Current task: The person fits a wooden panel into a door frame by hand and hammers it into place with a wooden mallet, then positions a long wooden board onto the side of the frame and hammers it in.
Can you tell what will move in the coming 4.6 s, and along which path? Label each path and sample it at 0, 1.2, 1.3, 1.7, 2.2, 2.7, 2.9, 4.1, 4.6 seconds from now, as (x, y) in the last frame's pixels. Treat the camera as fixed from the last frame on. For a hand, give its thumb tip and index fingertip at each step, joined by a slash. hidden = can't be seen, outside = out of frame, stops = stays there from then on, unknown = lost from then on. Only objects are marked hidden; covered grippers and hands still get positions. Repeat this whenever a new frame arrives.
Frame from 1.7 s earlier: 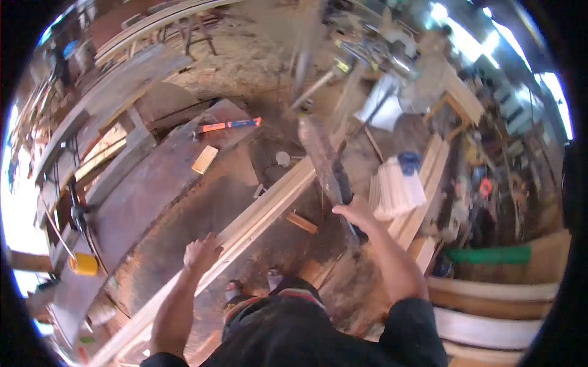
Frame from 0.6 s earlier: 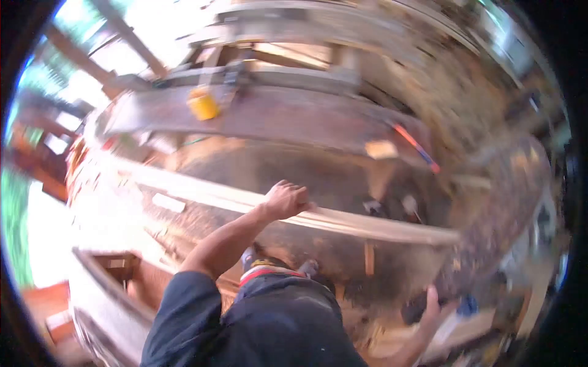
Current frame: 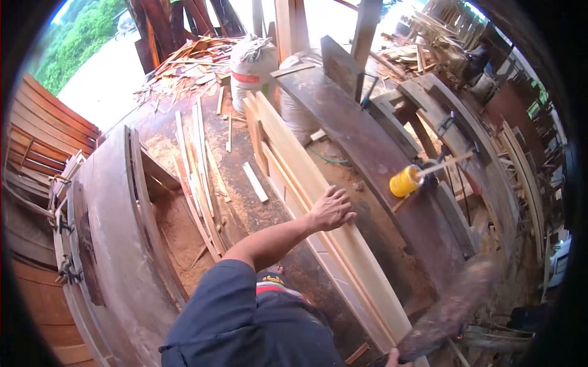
dark wooden mallet: (446, 314) (300, 153) (314, 108) (276, 143) (291, 131) (311, 93) (281, 142) (412, 244) (367, 282)
pale wooden panelled door frame: (331, 239) (281, 146) (277, 141) (276, 143) (276, 141) (279, 148) (280, 148) (330, 227) (346, 254)
left hand: (354, 213)/(346, 204) (265, 101)/(262, 107) (263, 99)/(262, 106) (260, 104)/(260, 107) (259, 105)/(259, 106) (259, 108)/(259, 107) (259, 108)/(259, 107) (309, 195)/(321, 192) (324, 217)/(329, 215)
right hand: (394, 348)/(404, 345) (254, 175)/(264, 181) (253, 138)/(265, 140) (238, 164)/(245, 170) (243, 147)/(251, 153) (248, 120)/(262, 123) (241, 159)/(251, 167) (335, 240)/(368, 267) (329, 291)/(342, 304)

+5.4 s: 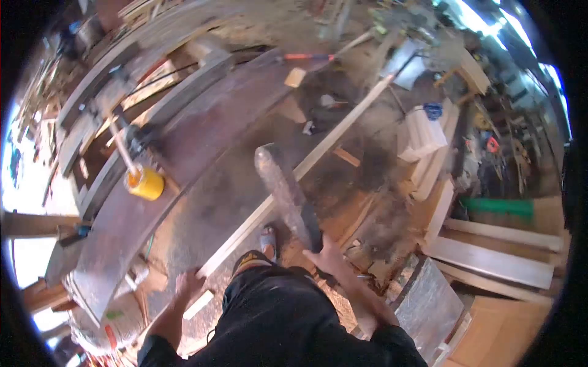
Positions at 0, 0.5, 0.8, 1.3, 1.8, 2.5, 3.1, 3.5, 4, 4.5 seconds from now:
dark wooden mallet: (289, 202) (397, 94) (352, 139) (404, 73) (446, 52) (400, 95) (392, 97) (425, 63) (369, 122) (313, 149)
pale wooden panelled door frame: (262, 213) (305, 170) (321, 160) (341, 142) (339, 141) (342, 137) (340, 136) (332, 142) (289, 186) (226, 269)
left hand: (204, 276)/(201, 268) (284, 191)/(280, 182) (287, 191)/(282, 184) (323, 156)/(312, 150) (318, 159)/(306, 155) (317, 158)/(307, 153) (320, 154)/(309, 150) (318, 155)/(310, 153) (313, 160)/(308, 159) (232, 251)/(217, 246)
right hand: (307, 249)/(318, 232) (371, 159)/(394, 144) (361, 183)/(371, 171) (411, 111)/(418, 105) (443, 82)/(449, 76) (405, 121)/(408, 114) (399, 125)/(403, 119) (420, 100)/(422, 94) (381, 158)/(386, 156) (344, 205)/(343, 191)

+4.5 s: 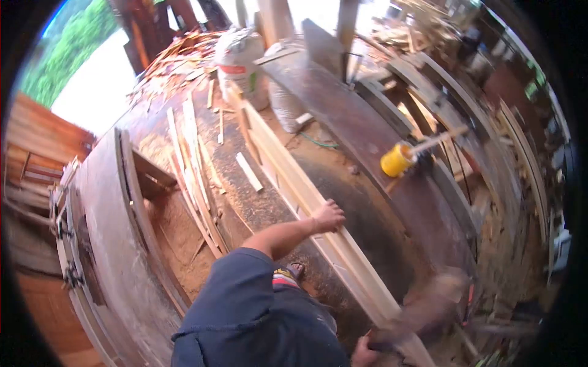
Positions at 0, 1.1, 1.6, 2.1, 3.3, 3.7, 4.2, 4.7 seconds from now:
dark wooden mallet: (420, 314) (331, 120) (247, 120) (254, 73) (243, 84) (251, 128) (220, 30) (231, 107)
pale wooden panelled door frame: (317, 225) (258, 138) (258, 135) (255, 125) (261, 133) (262, 137) (258, 138) (256, 140)
left hand: (335, 235)/(341, 221) (234, 68)/(233, 71) (234, 76)/(235, 88) stops
right hand: (366, 340)/(377, 338) (271, 160)/(280, 164) (211, 142)/(216, 150) (215, 97)/(222, 98) (202, 103)/(209, 112) (214, 142)/(220, 151) (185, 60)/(191, 63) (200, 123)/(205, 133)

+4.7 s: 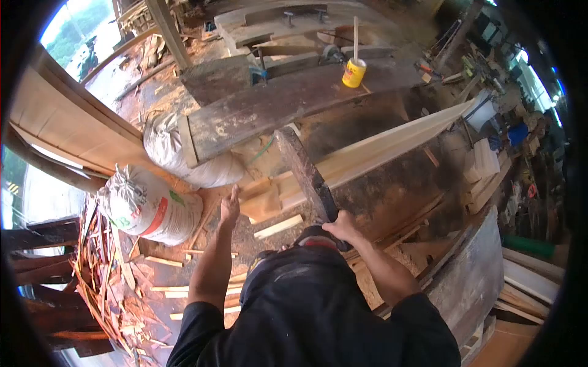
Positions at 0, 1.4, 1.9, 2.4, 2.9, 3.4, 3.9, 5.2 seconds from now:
dark wooden mallet: (309, 182) (353, 119) (358, 125) (366, 153) (459, 69) (427, 132) (500, 73) (477, 105)
pale wooden panelled door frame: (349, 163) (344, 164) (368, 154) (400, 143) (418, 141) (426, 137) (439, 128) (448, 121)
left hand: (236, 186)/(239, 191) (238, 187)/(240, 190) (259, 184)/(252, 174) (307, 171)/(304, 167) (339, 160)/(337, 153) (358, 149)/(356, 146) (421, 125)/(415, 120) (443, 117)/(436, 112)
right hand: (325, 222)/(333, 219) (330, 202)/(335, 192) (368, 193)/(372, 186) (374, 194)/(378, 190) (456, 127)/(459, 123) (429, 165)/(428, 163) (493, 101)/(499, 100) (482, 121)/(482, 120)

